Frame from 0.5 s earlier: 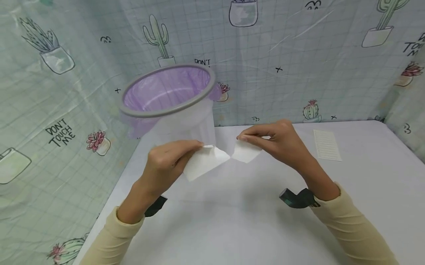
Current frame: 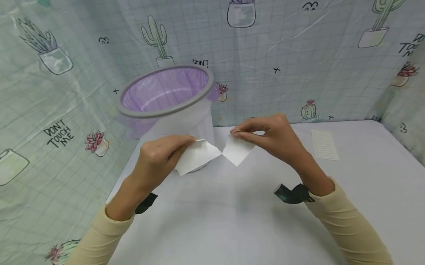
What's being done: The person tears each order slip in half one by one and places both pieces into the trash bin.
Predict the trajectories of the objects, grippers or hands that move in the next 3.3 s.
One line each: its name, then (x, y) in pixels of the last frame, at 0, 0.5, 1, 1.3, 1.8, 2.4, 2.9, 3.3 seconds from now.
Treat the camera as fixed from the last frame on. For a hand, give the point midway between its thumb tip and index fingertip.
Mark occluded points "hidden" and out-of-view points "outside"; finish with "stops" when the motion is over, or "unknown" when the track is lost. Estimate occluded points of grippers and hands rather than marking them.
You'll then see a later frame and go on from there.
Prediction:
white paper order slip: (207, 154) (199, 149) (183, 140) (180, 135) (172, 130) (176, 121) (172, 109) (161, 87)
torn half of white slip: hidden hidden (236, 133) (235, 129) (247, 122) (252, 125) (239, 98) (215, 79)
left hand: (189, 144) (182, 138) (177, 132) (174, 127) (169, 124) (172, 115) (170, 100) (156, 72)
right hand: (235, 136) (232, 130) (235, 123) (233, 121) (241, 118) (251, 118) (227, 91) (193, 69)

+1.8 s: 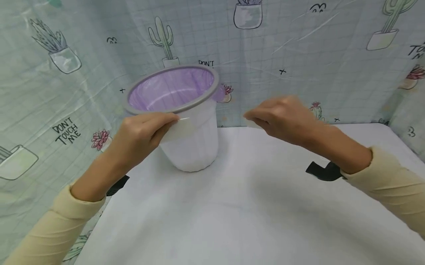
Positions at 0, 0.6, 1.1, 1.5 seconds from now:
white paper order slip: (178, 130) (182, 121) (178, 109) (168, 88)
torn half of white slip: (252, 123) (257, 126) (246, 99) (222, 80)
left hand: (175, 123) (179, 115) (176, 100) (164, 73)
right hand: (247, 119) (257, 119) (234, 92) (200, 69)

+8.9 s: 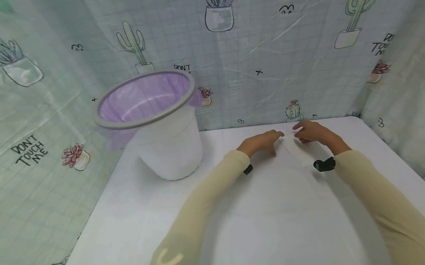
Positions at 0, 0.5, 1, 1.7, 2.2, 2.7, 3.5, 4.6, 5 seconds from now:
lined white paper order slip: (297, 151) (290, 152) (286, 153) (288, 149) (293, 158) (283, 157) (275, 167) (257, 162) (254, 162)
left hand: (279, 144) (280, 146) (278, 151) (281, 153) (281, 153) (275, 152) (268, 159) (252, 152) (249, 150)
right hand: (296, 132) (290, 146) (293, 158) (296, 155) (297, 158) (290, 155) (280, 162) (262, 155) (261, 154)

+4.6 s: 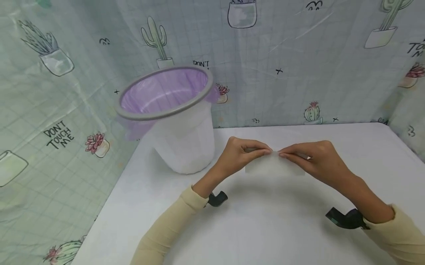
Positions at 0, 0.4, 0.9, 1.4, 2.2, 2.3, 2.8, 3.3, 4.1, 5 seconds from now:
lined white paper order slip: (274, 163) (271, 163) (272, 161) (278, 161) (284, 164) (284, 164) (281, 163) (278, 160) (263, 157) (244, 155)
left hand: (269, 152) (266, 150) (266, 149) (270, 149) (276, 153) (276, 152) (273, 152) (270, 150) (259, 146) (242, 145)
right hand: (280, 156) (279, 155) (285, 156) (292, 155) (299, 162) (297, 160) (297, 158) (296, 156) (289, 153) (281, 152)

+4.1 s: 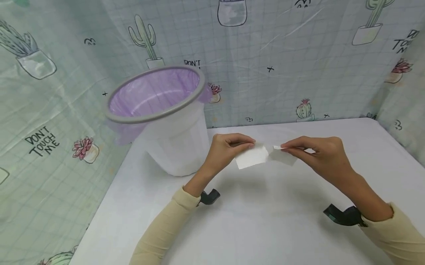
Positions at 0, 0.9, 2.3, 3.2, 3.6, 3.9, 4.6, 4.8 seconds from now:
lined white paper order slip: (258, 156) (239, 154) (221, 146) (214, 143) (200, 139) (193, 139) (174, 136) (164, 131)
torn half of lined slip: hidden hidden (273, 152) (260, 147) (252, 144) (249, 143) (236, 136) (234, 134)
left hand: (254, 145) (237, 145) (219, 134) (212, 132) (198, 126) (191, 126) (172, 121) (164, 119)
right hand: (284, 151) (276, 150) (275, 145) (261, 141) (255, 137) (251, 135) (235, 130) (231, 130)

